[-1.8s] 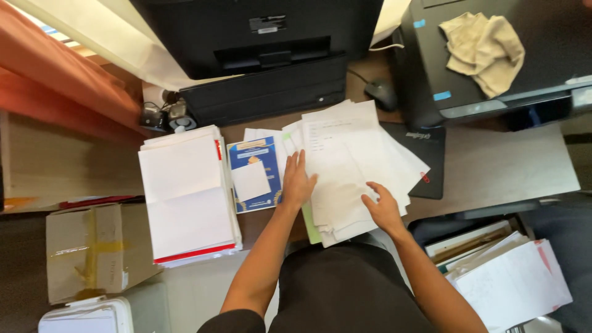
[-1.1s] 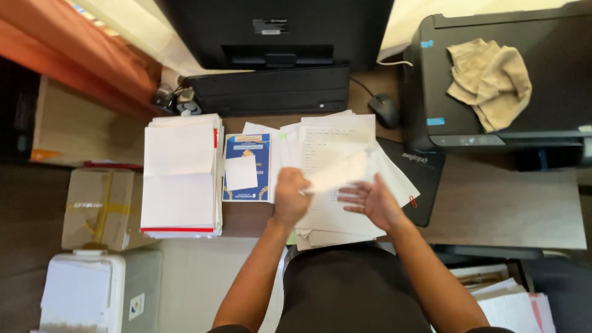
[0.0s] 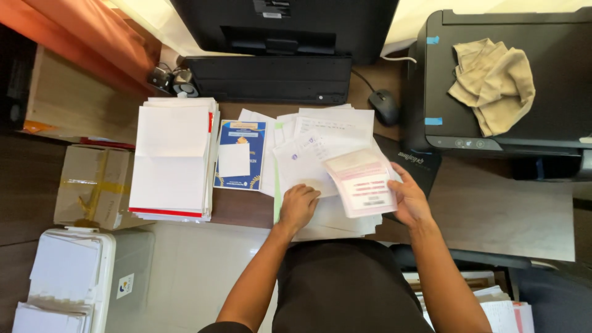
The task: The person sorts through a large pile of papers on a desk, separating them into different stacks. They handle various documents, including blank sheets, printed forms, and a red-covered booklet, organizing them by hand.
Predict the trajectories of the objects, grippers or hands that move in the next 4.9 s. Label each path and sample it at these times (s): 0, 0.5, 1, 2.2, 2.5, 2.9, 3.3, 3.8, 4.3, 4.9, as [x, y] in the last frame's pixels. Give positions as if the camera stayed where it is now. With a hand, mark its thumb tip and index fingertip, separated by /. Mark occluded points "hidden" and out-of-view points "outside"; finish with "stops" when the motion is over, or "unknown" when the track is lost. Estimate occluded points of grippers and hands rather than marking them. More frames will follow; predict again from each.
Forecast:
pink printed receipt: [362, 183] [344, 145] [281, 149] [248, 195] [226, 190] [174, 162] [170, 160] stops
small white stamped slip: [303, 162] [268, 167] [247, 191] [159, 168] [159, 168] hidden hidden hidden hidden hidden
sheet with blue header and handwritten list on back: [340, 143] [340, 143] [340, 143] [340, 143] [340, 143] [340, 143] [340, 143] [313, 171] [312, 167] [321, 168]
left hand: [316, 200]/[318, 193] [252, 173]/[255, 168] [233, 190]/[220, 178] [214, 181]/[207, 164] [227, 182]/[229, 175] [158, 169]/[148, 161] [174, 177]/[168, 169] [266, 214]/[271, 205] [275, 199]/[277, 191] [288, 210]/[286, 203]
right hand: [390, 181]/[390, 166] [365, 176]/[360, 170] [301, 154]/[299, 153] [267, 184]/[265, 177] [247, 177]/[246, 159] [264, 192]/[270, 175] [317, 222]/[331, 193] [323, 230]/[323, 204] [326, 213]/[327, 208] [338, 197]/[343, 202]

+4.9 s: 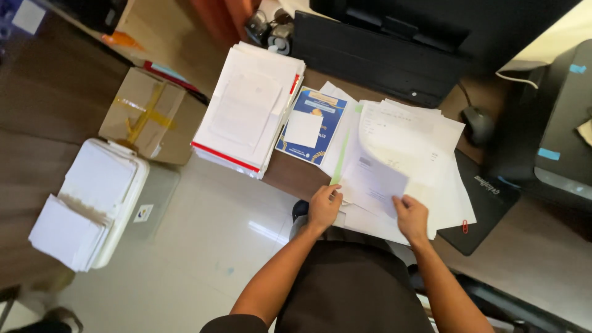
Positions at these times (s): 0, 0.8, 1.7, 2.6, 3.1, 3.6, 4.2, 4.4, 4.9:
sheet with blue header and handwritten list on back: [400, 162] [506, 141] [459, 147] [470, 173] [421, 141] [407, 160] [500, 155] [509, 150] [521, 154]
invoice sheet with gray table: [356, 185] [356, 185] [356, 185] [356, 185] [356, 185] [374, 172] [399, 155] [409, 177] [367, 191]
left hand: [341, 194]/[340, 187] [352, 206]/[357, 201] [359, 203]/[363, 201] [337, 206]/[353, 188] [342, 186]/[347, 180] [345, 177]/[345, 169] [349, 182]/[351, 178] [364, 154]/[364, 152] [338, 129]/[333, 128]
right hand: [394, 198]/[395, 204] [524, 196]/[530, 180] [417, 201]/[407, 190] [484, 225]/[485, 219] [413, 207]/[406, 198] [392, 209]/[388, 198] [510, 194]/[504, 192] [517, 193]/[513, 188] [525, 198]/[525, 192]

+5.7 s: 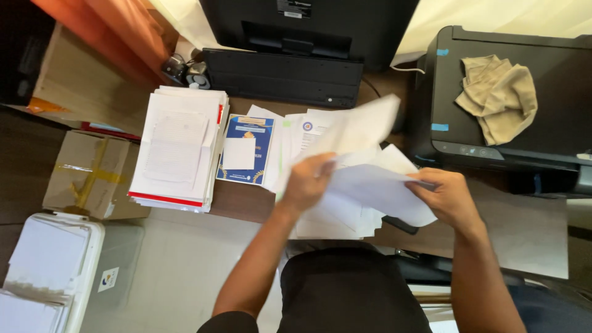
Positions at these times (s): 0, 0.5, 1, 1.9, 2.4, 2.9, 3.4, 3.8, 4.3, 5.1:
sheet with blue header and handwritten list on back: [384, 187] [398, 211] [410, 172] [332, 177] [350, 152] [348, 184] [415, 215] [388, 220] [439, 177] [357, 190]
invoice sheet with gray table: [350, 134] [347, 157] [344, 158] [316, 232] [317, 212] [311, 209] [379, 198] [377, 214] hidden hidden
left hand: [332, 166]/[332, 155] [363, 232]/[360, 183] [301, 177]/[298, 167] [287, 176]/[282, 166] [288, 181]/[287, 172] [293, 173]/[299, 170] [327, 220]/[342, 215] [314, 215]/[323, 201] [306, 180]/[303, 168] [303, 198]/[301, 183]
right hand: [407, 184]/[403, 179] [399, 186]/[394, 180] [444, 172]/[446, 156] [341, 212]/[330, 207] [376, 190]/[375, 188] [373, 215]/[375, 208] [397, 223]/[406, 181] [407, 216]/[398, 214] [442, 185]/[445, 175] [368, 203]/[370, 196]

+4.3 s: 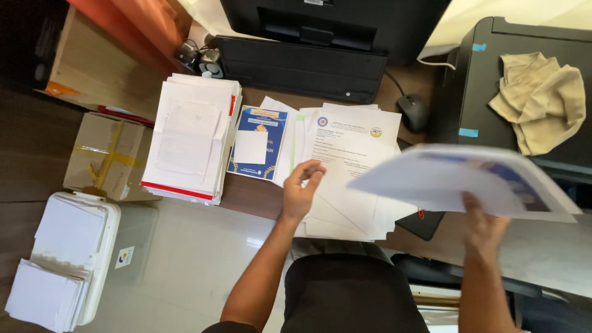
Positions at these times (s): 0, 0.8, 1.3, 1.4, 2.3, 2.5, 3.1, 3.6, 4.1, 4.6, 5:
sheet with blue header and handwritten list on back: [467, 182] [375, 189] [228, 145] [208, 151] [197, 153] [195, 147] stops
creased letter with two seals: [352, 159] [352, 159] [352, 159] [352, 159] [352, 159] [352, 159] [341, 171] [337, 175] [339, 211] [349, 188] [352, 194]
left hand: [322, 176]/[321, 164] [318, 194]/[317, 179] [185, 160]/[177, 140] [173, 161]/[165, 143] [178, 156]/[164, 146] [170, 154]/[151, 139] [276, 193]/[280, 186] [306, 193]/[300, 189] [289, 191]/[286, 186] [378, 225]/[379, 201] [355, 235]/[375, 226]
right hand: [470, 191]/[473, 181] [386, 203]/[387, 195] [260, 162]/[264, 143] [241, 163]/[245, 144] [207, 155]/[225, 143] [231, 162]/[249, 148] [331, 199]/[353, 182] [340, 230]/[335, 216] [359, 210]/[360, 211] [400, 217]/[406, 207] [418, 187]/[399, 190]

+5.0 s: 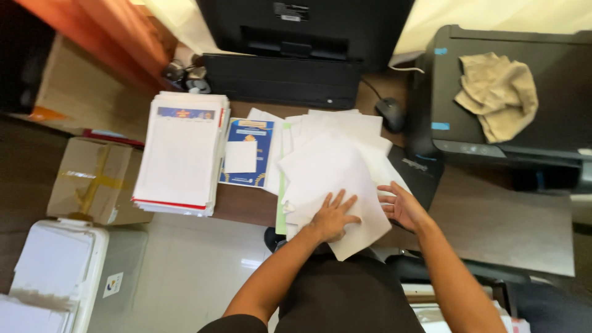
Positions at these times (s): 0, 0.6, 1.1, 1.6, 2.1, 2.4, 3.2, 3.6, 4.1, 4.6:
creased letter with two seals: [335, 192] [385, 162] [400, 231] [284, 213] [324, 176] [334, 188] [344, 196] [364, 197] [447, 160] [430, 174]
white letterhead sheet with seals: [317, 170] [317, 170] [317, 179] [174, 185] hidden hidden hidden hidden hidden hidden
white sheet with small printed table: hidden hidden hidden hidden hidden hidden hidden [305, 173] [322, 183] [316, 164]
left hand: [341, 232]/[359, 222] [301, 199]/[285, 186] [286, 194]/[283, 192] [275, 174]/[270, 171] [262, 163]/[272, 165] [296, 199]/[294, 186] [311, 216]/[310, 195] [328, 210]/[327, 202] [297, 197]/[276, 180] [264, 174]/[264, 167]
right hand: [395, 181]/[379, 187] [405, 175]/[398, 171] [409, 204]/[410, 202] [314, 189]/[314, 182] [343, 181]/[345, 174] [358, 193]/[358, 186] [388, 177]/[384, 171] [380, 207]/[374, 197] [448, 190]/[453, 173] [425, 203]/[439, 177]

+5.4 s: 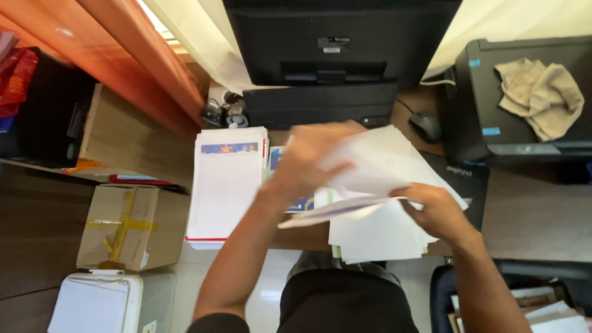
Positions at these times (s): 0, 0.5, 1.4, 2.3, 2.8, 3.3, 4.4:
creased letter with two seals: [342, 211] [386, 186] [441, 178] [523, 132] [489, 168] [458, 243] [413, 198]
white sheet with small printed table: [370, 168] [374, 233] hidden hidden hidden hidden hidden
white letter with blank back: hidden hidden [375, 159] [369, 186] [354, 183] [430, 218] hidden
plain white sheet: hidden hidden hidden hidden hidden [370, 168] [358, 153]
left hand: [356, 167]/[356, 141] [338, 183]/[346, 187] [386, 203]/[375, 188] [326, 199]/[321, 194] [315, 185]/[311, 182] [355, 216]/[360, 213] [334, 193]/[331, 181]
right hand: [398, 205]/[393, 198] [410, 189]/[410, 184] [439, 196]/[437, 187] [535, 173]/[548, 147] [493, 195]/[497, 176] [453, 208]/[439, 186] [452, 226]/[445, 217]

